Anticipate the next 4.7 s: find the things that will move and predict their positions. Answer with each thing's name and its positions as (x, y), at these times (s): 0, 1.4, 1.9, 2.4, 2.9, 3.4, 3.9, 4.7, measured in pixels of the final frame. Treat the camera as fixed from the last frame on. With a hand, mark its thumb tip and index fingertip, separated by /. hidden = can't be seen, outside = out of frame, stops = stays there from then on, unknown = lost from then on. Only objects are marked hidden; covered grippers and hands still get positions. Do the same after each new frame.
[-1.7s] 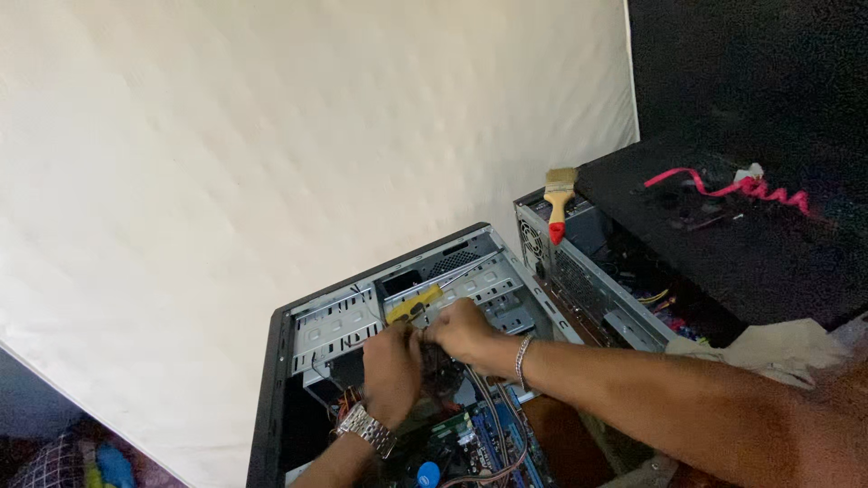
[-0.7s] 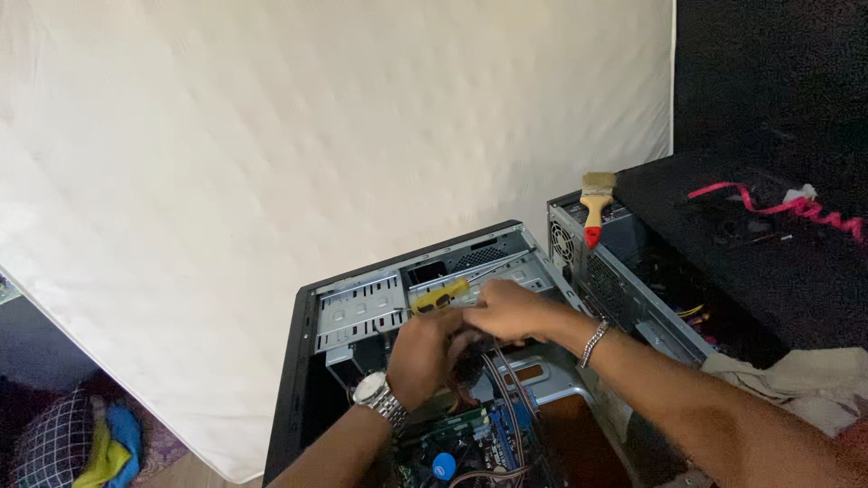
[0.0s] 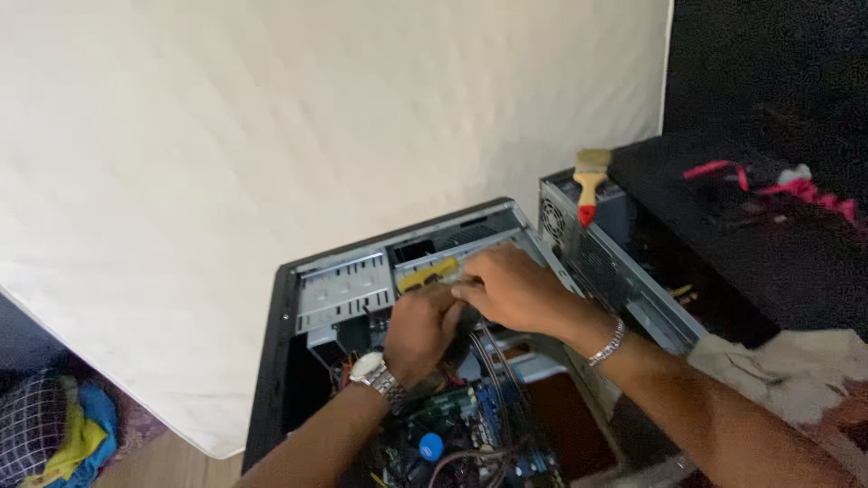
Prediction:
thin pink-and-white wire lead with small black connector: (468, 455) (468, 455) (468, 455) (448, 468) (504, 455) (569, 439) (586, 395) (526, 370)
left hand: (462, 302)/(464, 304) (436, 315)/(437, 316) (430, 318)/(428, 313) (451, 328)/(432, 331) (447, 367)/(458, 349) (472, 393)/(461, 405) (518, 368)/(526, 395) (491, 335)/(501, 319)
right hand: (458, 279)/(486, 301) (502, 319)/(501, 317) (501, 315)/(505, 324) (463, 457)/(438, 441) (505, 459)/(500, 476) (528, 402)/(505, 431) (574, 382)/(564, 377) (513, 354)/(490, 334)

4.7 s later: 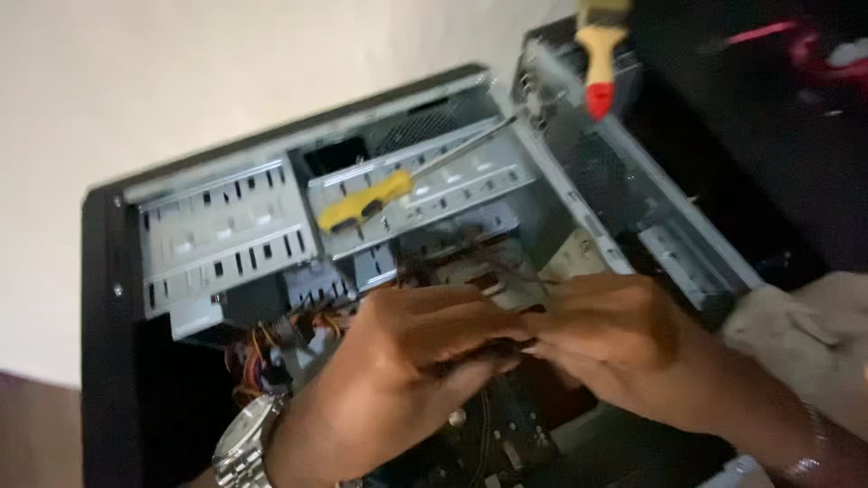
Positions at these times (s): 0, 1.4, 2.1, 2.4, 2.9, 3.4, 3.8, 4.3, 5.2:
thin pink-and-white wire lead with small black connector: (526, 346) (534, 331) (528, 340) (521, 337) (533, 340) (531, 348) (522, 342) (535, 298) (545, 333)
left hand: (520, 357)/(535, 324) (545, 337)/(558, 362) (555, 346)/(556, 380) (542, 360)/(553, 364) (586, 409)/(588, 355) (579, 395)/(593, 369) (536, 375)/(573, 375) (512, 335)/(485, 363) (560, 375)/(515, 401)
right hand: (528, 348)/(490, 319) (599, 370)/(577, 360) (570, 360)/(533, 332) (556, 367)/(548, 353) (575, 376)/(546, 359) (567, 398)/(579, 382) (565, 391)/(565, 372) (553, 388)/(587, 403) (554, 361)/(533, 337)

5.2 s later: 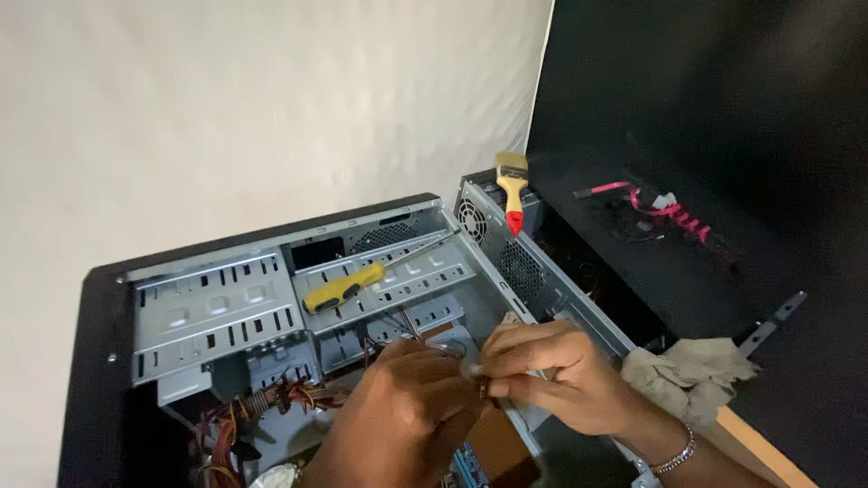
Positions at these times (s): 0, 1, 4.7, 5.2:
left hand: (492, 398)/(461, 422) (378, 413)/(416, 409) unknown
right hand: (487, 389)/(472, 374) (477, 403)/(461, 389) (517, 477)/(532, 484) (505, 475)/outside

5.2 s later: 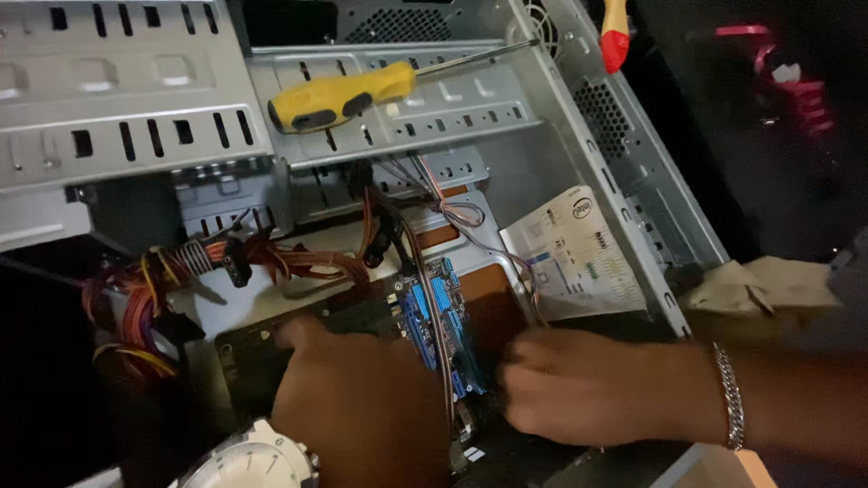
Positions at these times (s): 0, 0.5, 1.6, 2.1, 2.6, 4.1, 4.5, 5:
thin pink-and-white wire lead with small black connector: (529, 291) (520, 274) (520, 368) stops
brown-and-black wire lead with small black connector: (437, 332) (437, 332) (514, 278) (524, 241) (550, 222) (541, 219) (551, 233) (510, 207)
left hand: (396, 471)/(376, 458) (393, 405)/(381, 398) (485, 278)/(492, 314) (510, 271)/(526, 221) (570, 265)/(566, 229) (519, 267)/(495, 251) (510, 264)/(500, 251) (458, 211)/(468, 199)
right hand: (524, 398)/(548, 417) (513, 410)/(536, 411) (533, 302)/(522, 283) (541, 244)/(527, 244) (577, 207)/(532, 205) (573, 228)/(548, 215) (577, 244)/(569, 225) (524, 300)/(553, 311)

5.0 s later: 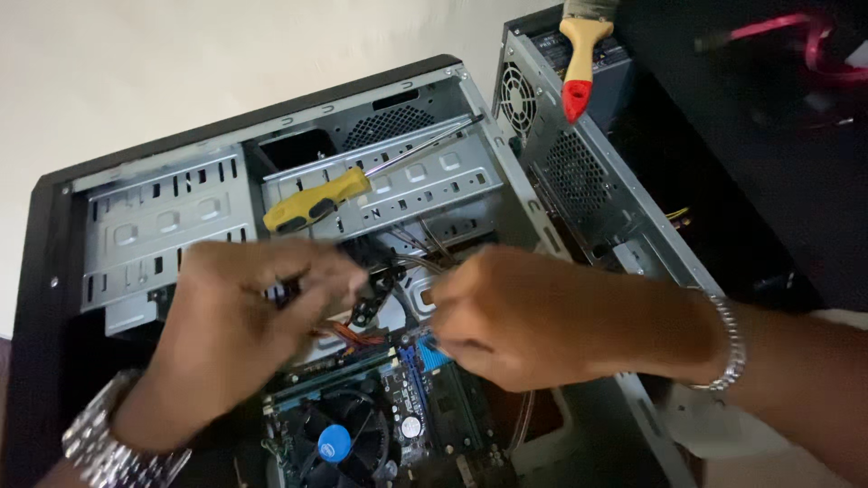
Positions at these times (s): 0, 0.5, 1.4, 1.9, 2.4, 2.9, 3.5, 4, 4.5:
brown-and-black wire lead with small black connector: (431, 268) (431, 302) (429, 340) (430, 343) (433, 345) (437, 338) (442, 330) (364, 287) (348, 307)
left hand: (351, 284)/(357, 274) (337, 262)/(323, 304) (343, 291)/(335, 311) (346, 294)/(346, 295) (352, 288)/(360, 285) (358, 325)/(351, 319) (372, 337)/(367, 342) (328, 293)/(351, 288) (328, 314)/(339, 280)
right hand: (444, 352)/(477, 362) (521, 393)/(524, 412) (483, 407)/(491, 417) (479, 409)/(490, 405) (479, 402)/(482, 410) (486, 407)/(490, 394) (479, 406)/(494, 403) (370, 290)/(386, 290) (361, 288)/(361, 282)

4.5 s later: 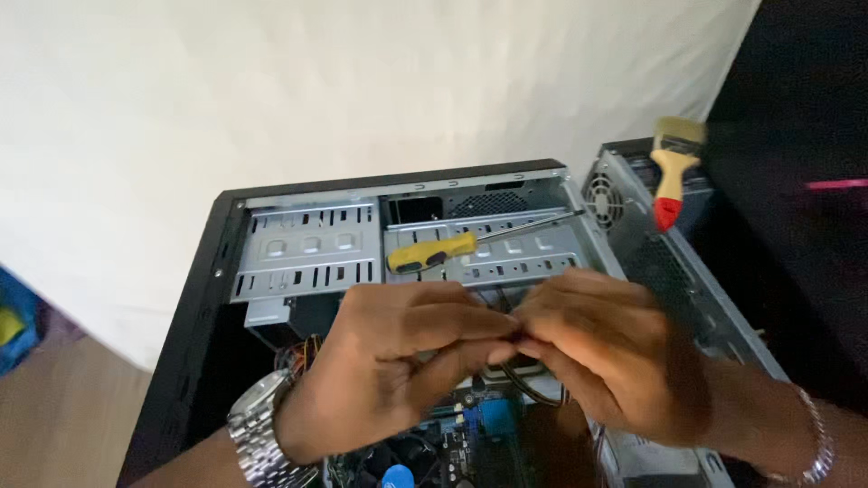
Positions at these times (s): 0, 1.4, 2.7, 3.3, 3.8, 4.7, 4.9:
brown-and-black wire lead with small black connector: (518, 355) (540, 348) (528, 360) (518, 317) (499, 367) hidden hidden
left hand: (512, 357)/(523, 331) (523, 342)/(540, 327) (509, 327)/(530, 349) (475, 320)/(484, 299) (489, 349)/(480, 349) (486, 362)/(451, 369) (496, 371)/(466, 358)
right hand: (525, 342)/(520, 336) (539, 330)/(534, 322) (538, 356)/(529, 337) (526, 331)/(515, 305) (522, 471)/(568, 479) (571, 461)/(582, 475) (575, 452)/(581, 468)

